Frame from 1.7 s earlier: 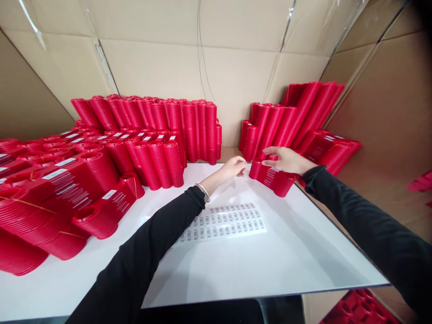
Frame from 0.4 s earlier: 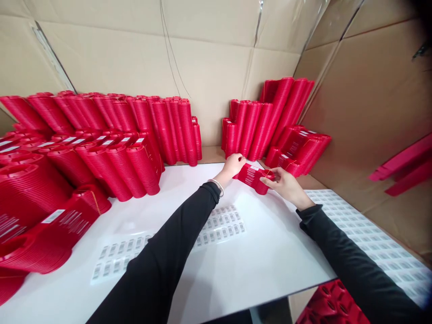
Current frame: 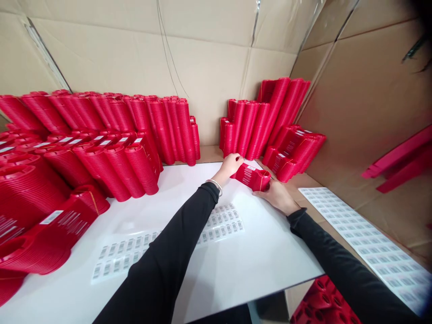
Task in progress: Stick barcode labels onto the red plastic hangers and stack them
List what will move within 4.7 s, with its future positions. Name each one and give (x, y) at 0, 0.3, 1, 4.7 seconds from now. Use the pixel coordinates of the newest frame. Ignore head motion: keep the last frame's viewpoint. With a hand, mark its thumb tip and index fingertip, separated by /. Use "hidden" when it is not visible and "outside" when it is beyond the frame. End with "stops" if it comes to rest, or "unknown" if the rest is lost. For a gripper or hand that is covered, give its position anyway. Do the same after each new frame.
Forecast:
banded bundle of labeled red hangers: (251, 176) (252, 175) (290, 158) (292, 146)
right hand: (255, 193)/(257, 178) (256, 191)/(258, 169) (295, 162)/(304, 154) unknown

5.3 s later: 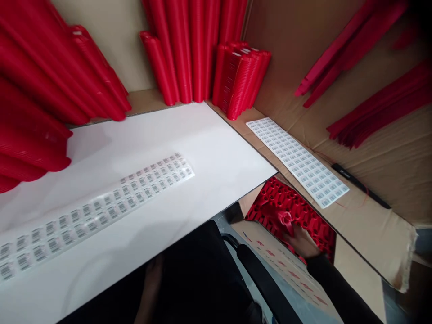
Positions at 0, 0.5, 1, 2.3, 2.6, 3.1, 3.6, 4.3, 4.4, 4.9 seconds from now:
bunch of red plastic hangers: (278, 219) (143, 130) (123, 127) (120, 123) (115, 110) (101, 101) (40, 80) outside outside outside
short stack of red plastic hangers: hidden (157, 155) (120, 139) (117, 137) (113, 137) stops
right hand: (283, 229)/(276, 228) (167, 165)/(166, 165) (103, 118)/(118, 119) (137, 129)/(133, 120) (136, 119)/(131, 108) (126, 111)/(123, 99) (87, 106)/(71, 65) (132, 141)/(136, 150) (136, 148)/(140, 154) (139, 164)/(143, 162)

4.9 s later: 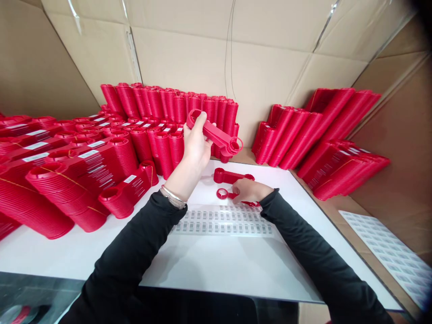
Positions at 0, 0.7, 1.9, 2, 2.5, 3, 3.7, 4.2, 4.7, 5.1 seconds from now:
bunch of red plastic hangers: (215, 135) (216, 136) (211, 130) (212, 131) (213, 133) (235, 158) (240, 179) (241, 182) (228, 194) (228, 194)
long barcode label sheet: (212, 221) (212, 221) (212, 221) (212, 221) (212, 221) (212, 221) (212, 221) (226, 233) (210, 208) (208, 206)
single red plastic hanger: (236, 197) (237, 206) hidden hidden hidden hidden hidden hidden hidden hidden
left hand: (206, 112)/(197, 117) (208, 113)/(197, 118) (200, 105)/(191, 111) (201, 106)/(192, 112) (207, 110)/(196, 115) (236, 132)/(228, 130) (247, 155)/(242, 151) (214, 231)/(221, 216) (214, 198)/(215, 199) (218, 199)/(217, 201)
right hand: (236, 201)/(236, 200) (232, 203)/(233, 202) (228, 173)/(226, 175) (229, 174)/(227, 176) (232, 174)/(230, 176) (254, 161)/(236, 162) (241, 202)/(231, 187) (249, 208)/(240, 198) (238, 215)/(232, 211) (237, 215)/(232, 210)

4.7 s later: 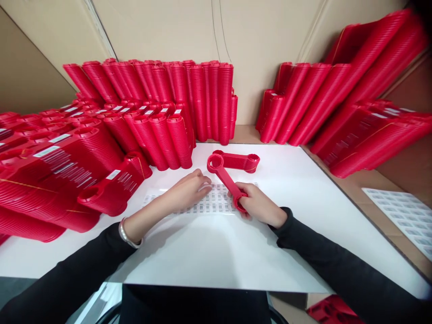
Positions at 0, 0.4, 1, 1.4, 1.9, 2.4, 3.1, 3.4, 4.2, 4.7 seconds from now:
bunch of red plastic hangers: (227, 181) (228, 181) (222, 181) (221, 180) (220, 182) (218, 186) (219, 185) (223, 182) (229, 186) (227, 186)
white barcode label: hidden hidden (224, 189) (224, 188) (224, 190) (221, 191) (222, 191) (222, 192) (225, 206) (220, 205)
left hand: (212, 187)/(214, 188) (216, 188)/(216, 190) (224, 186)/(221, 189) (222, 185)/(221, 188) (221, 189)/(219, 189) (218, 175)/(202, 154) (206, 170)/(206, 157) (198, 181)/(206, 181) (217, 186)/(218, 188) (230, 182)/(227, 184)
right hand: (240, 203)/(233, 200) (240, 203)/(233, 199) (235, 201)/(234, 200) (233, 200)/(233, 201) (235, 205)/(231, 204) (233, 210)/(228, 209) (234, 209)/(229, 208) (244, 203)/(231, 195) (247, 201)/(237, 198) (244, 200)/(234, 197)

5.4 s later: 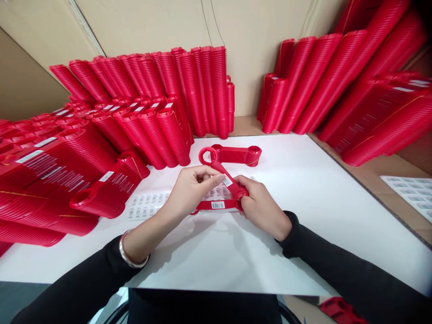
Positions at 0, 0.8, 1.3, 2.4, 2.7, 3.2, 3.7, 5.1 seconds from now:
white barcode label: (227, 180) (224, 180) (223, 184) (221, 203) (222, 202) (219, 205) (218, 205) (223, 205)
left hand: (226, 177)/(223, 182) (228, 181)/(218, 175) (199, 159)/(200, 153) (215, 184)/(217, 186) (217, 185)/(219, 188) (226, 179)/(224, 184) (226, 178)/(224, 184) (199, 168)/(202, 159)

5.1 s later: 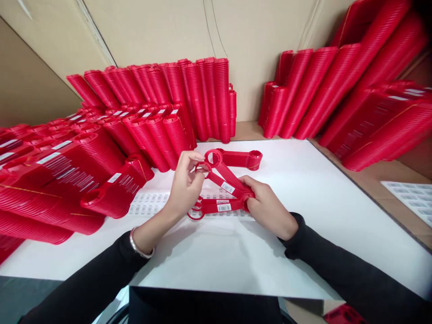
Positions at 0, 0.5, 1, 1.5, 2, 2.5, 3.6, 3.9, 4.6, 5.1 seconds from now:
white barcode label: (228, 187) (223, 209) (223, 206) (221, 207) (220, 208) (218, 209) hidden hidden hidden hidden
white barcode label: hidden hidden hidden (228, 183) (228, 183) (225, 183) (224, 207) (224, 211) (222, 209) (221, 208)
left hand: (202, 171)/(205, 162) (219, 189)/(218, 197) (222, 190)/(218, 196) (226, 180)/(224, 184) (227, 179)/(224, 184) (232, 187)/(218, 177) (222, 186)/(226, 187) (222, 193)/(225, 197) (228, 180)/(226, 184) (227, 180)/(225, 184)

